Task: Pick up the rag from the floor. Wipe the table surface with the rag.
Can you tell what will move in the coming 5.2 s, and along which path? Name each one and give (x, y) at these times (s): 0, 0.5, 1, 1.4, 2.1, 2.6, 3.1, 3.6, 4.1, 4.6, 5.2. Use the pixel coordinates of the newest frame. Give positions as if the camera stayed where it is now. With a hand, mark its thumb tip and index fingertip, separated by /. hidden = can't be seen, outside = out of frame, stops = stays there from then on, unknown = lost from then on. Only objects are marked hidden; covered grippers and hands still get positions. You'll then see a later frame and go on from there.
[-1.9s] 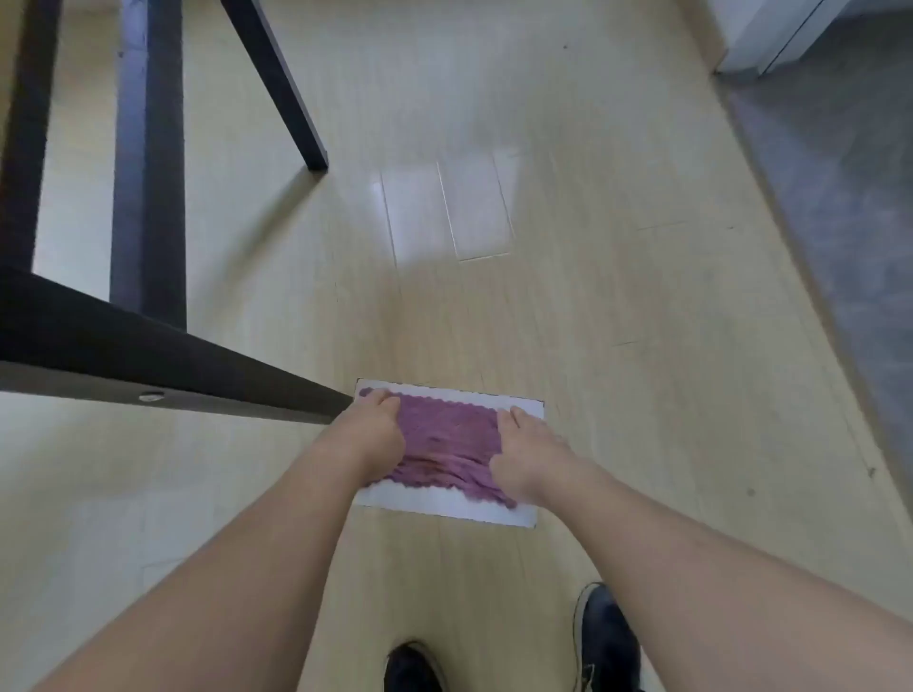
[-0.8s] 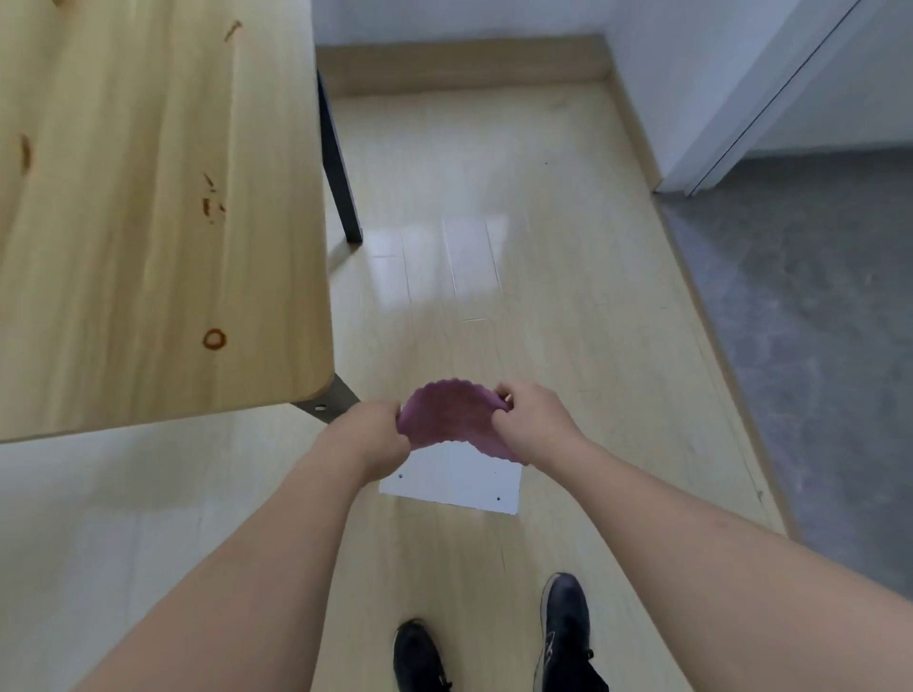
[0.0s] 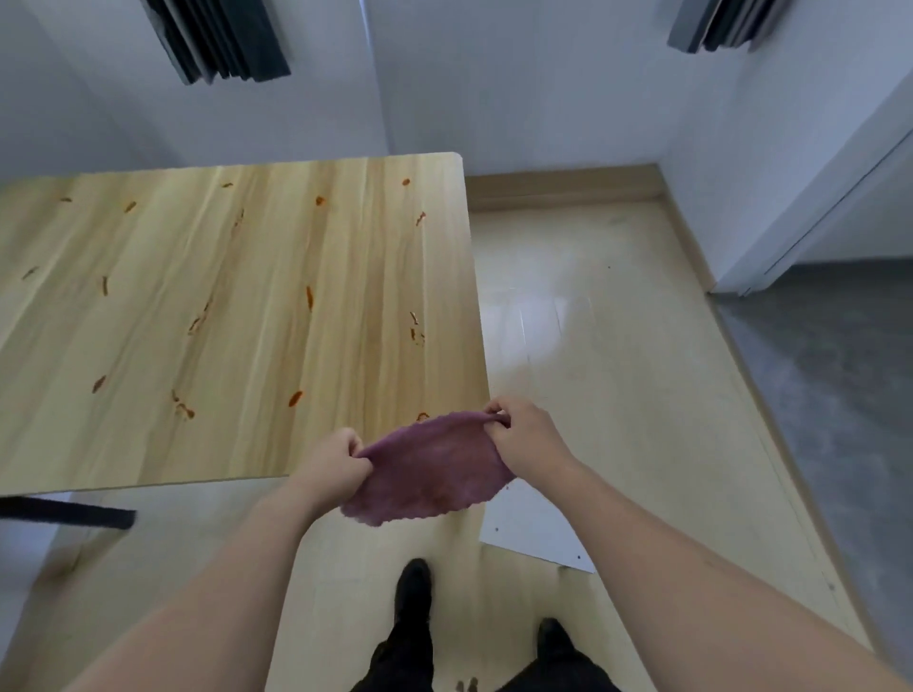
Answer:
purple rag: (431, 468) (409, 425) (422, 412) (419, 381) (417, 402) (402, 393) (394, 349) (404, 330) (409, 318) (447, 284) (435, 270)
left hand: (358, 467)/(358, 462) (361, 394)/(369, 376) (353, 332)/(342, 312) (353, 324)/(338, 306) (355, 324)/(339, 305) (353, 323)/(338, 304) (349, 327)/(337, 307) (348, 327)/(338, 306) (362, 247)/(358, 233) stops
right hand: (492, 421)/(478, 424) (437, 395)/(476, 370) (411, 383)/(457, 371) (426, 341)/(424, 334) (400, 397)/(428, 374) (390, 386)/(413, 363) (384, 338)/(403, 318) (393, 320)/(408, 298) (397, 306)/(416, 288) (440, 270)/(457, 254) (426, 256)/(443, 240)

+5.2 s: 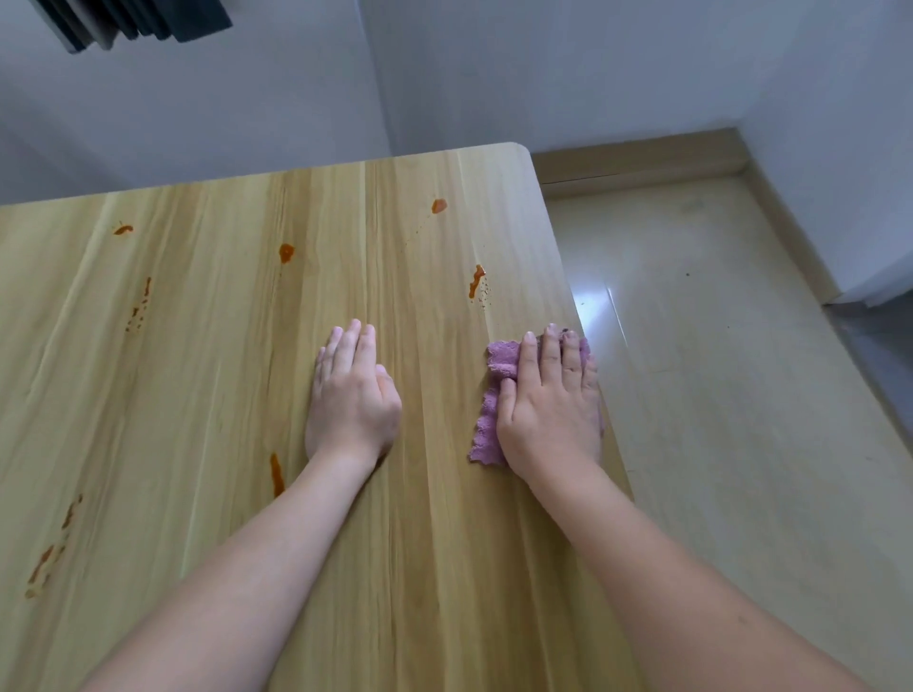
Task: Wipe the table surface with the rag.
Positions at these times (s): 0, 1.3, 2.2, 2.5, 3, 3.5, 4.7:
purple rag: (528, 399) (513, 286) (408, 256) (495, 224) (491, 223) (430, 202) (485, 281)
left hand: (372, 367)/(362, 325) (385, 290)/(370, 257) (371, 290)/(346, 263) (371, 291)/(348, 263) (398, 218)/(376, 184) (381, 219)/(366, 190) (377, 221)/(364, 192)
right hand: (510, 376)/(534, 331) (499, 264)/(521, 231) (389, 230)/(398, 205) (482, 204)/(497, 177) (478, 200)/(493, 171) (415, 184)/(422, 154) (470, 267)/(480, 239)

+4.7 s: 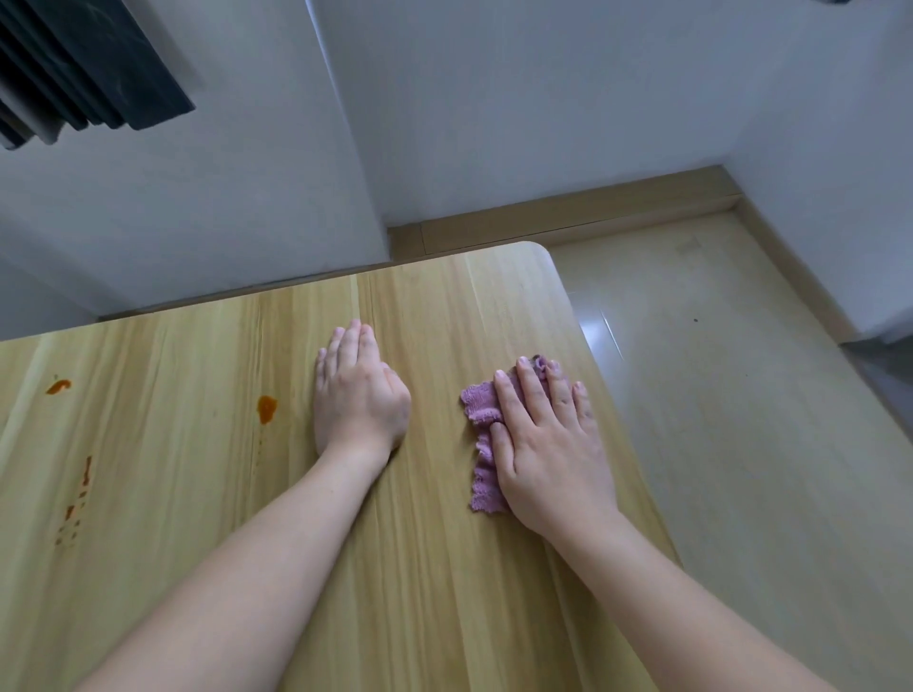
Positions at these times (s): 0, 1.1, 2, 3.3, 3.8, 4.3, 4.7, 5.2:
purple rag: (519, 434) (458, 414) (296, 338) (288, 453) (284, 454) (266, 438) (215, 563) (289, 568)
left hand: (377, 361)/(358, 322) (258, 461)/(243, 405) (189, 354)/(170, 314) (170, 361)/(170, 322) (45, 490)/(41, 434) (1, 534)/outside outside outside
right hand: (500, 421)/(506, 375) (436, 400)/(456, 351) (271, 325)/(289, 284) (265, 446)/(280, 394) (258, 450)/(274, 393) (236, 427)/(266, 373) (181, 568)/(216, 495) (258, 566)/(286, 488)

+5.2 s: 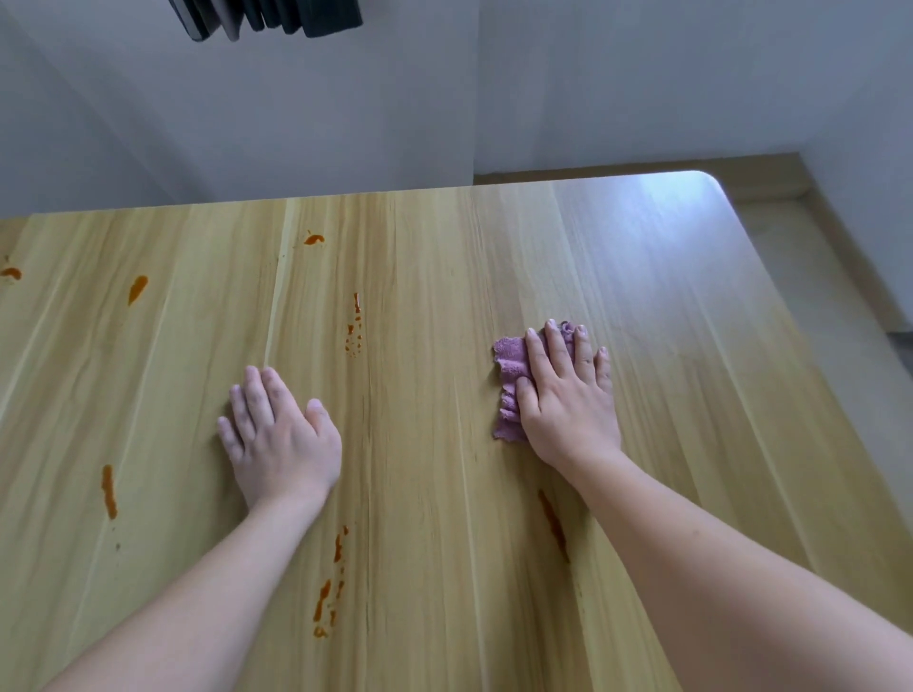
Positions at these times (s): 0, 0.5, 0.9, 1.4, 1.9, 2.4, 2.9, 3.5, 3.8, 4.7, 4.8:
purple rag: (542, 382) (550, 374) (677, 354) (508, 390) (587, 442) (542, 520) (426, 578) (483, 671) outside outside outside
left hand: (309, 404)/(262, 373) (317, 419)/(269, 387) (316, 420)/(269, 389) (315, 421)/(269, 390) (315, 422)/(268, 391) (314, 423)/(266, 390) (314, 424)/(268, 391) (274, 539)/(247, 481) outside/(258, 624) outside/(262, 631) outside/(262, 633)
right hand: (525, 375)/(534, 328) (536, 357)/(551, 318) (673, 345)/(724, 345) (492, 380)/(532, 339) (573, 429)/(601, 387) (520, 512)/(540, 452) (406, 579)/(423, 513) (458, 676)/(489, 578) outside/(467, 642) (567, 678)/(590, 599) (632, 687)/(661, 614)

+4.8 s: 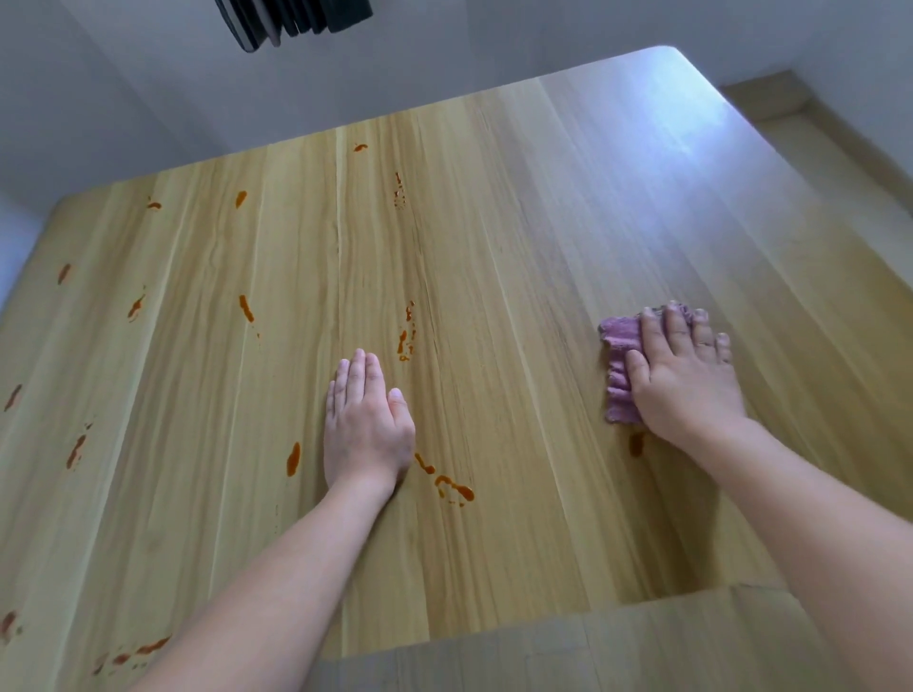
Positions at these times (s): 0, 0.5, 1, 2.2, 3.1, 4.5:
purple rag: (652, 365) (589, 455) (540, 507) (347, 490) (306, 579) (372, 431)
left hand: (389, 387)/(363, 351) (389, 389)/(364, 353) (390, 389)/(365, 353) (248, 389)/(240, 360) (237, 417)/(221, 384) (225, 417)/(224, 379)
right hand: (633, 349)/(652, 309) (570, 444)/(573, 390) (522, 505)/(529, 448) (320, 484)/(343, 427) (284, 583)/(309, 518) (347, 428)/(369, 380)

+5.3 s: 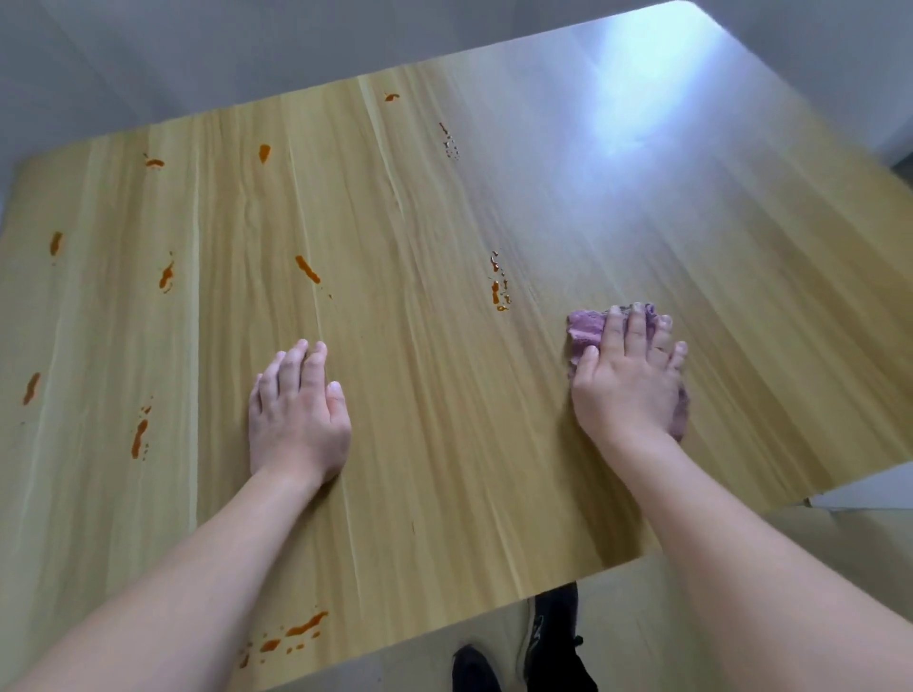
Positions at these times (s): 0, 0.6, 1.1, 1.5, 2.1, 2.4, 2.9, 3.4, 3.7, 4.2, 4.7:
purple rag: (619, 362) (593, 303) (542, 257) (447, 303) (464, 287) (550, 219) (435, 240) (442, 206) (500, 151) (415, 158) (496, 138)
left hand: (329, 384)/(314, 345) (395, 282)/(381, 250) (383, 289)/(374, 257) (380, 285)/(369, 257) (384, 283)/(371, 263) (362, 196)/(344, 177) (350, 159)/(326, 144) stops
right hand: (597, 349)/(621, 313) (572, 293)/(589, 259) (522, 253)/(530, 221) (425, 297)/(434, 269) (438, 288)/(443, 260) (531, 214)/(538, 187) (413, 241)/(413, 217) (420, 198)/(436, 180) (483, 141)/(496, 121) (393, 150)/(401, 131) (476, 122)/(499, 97)

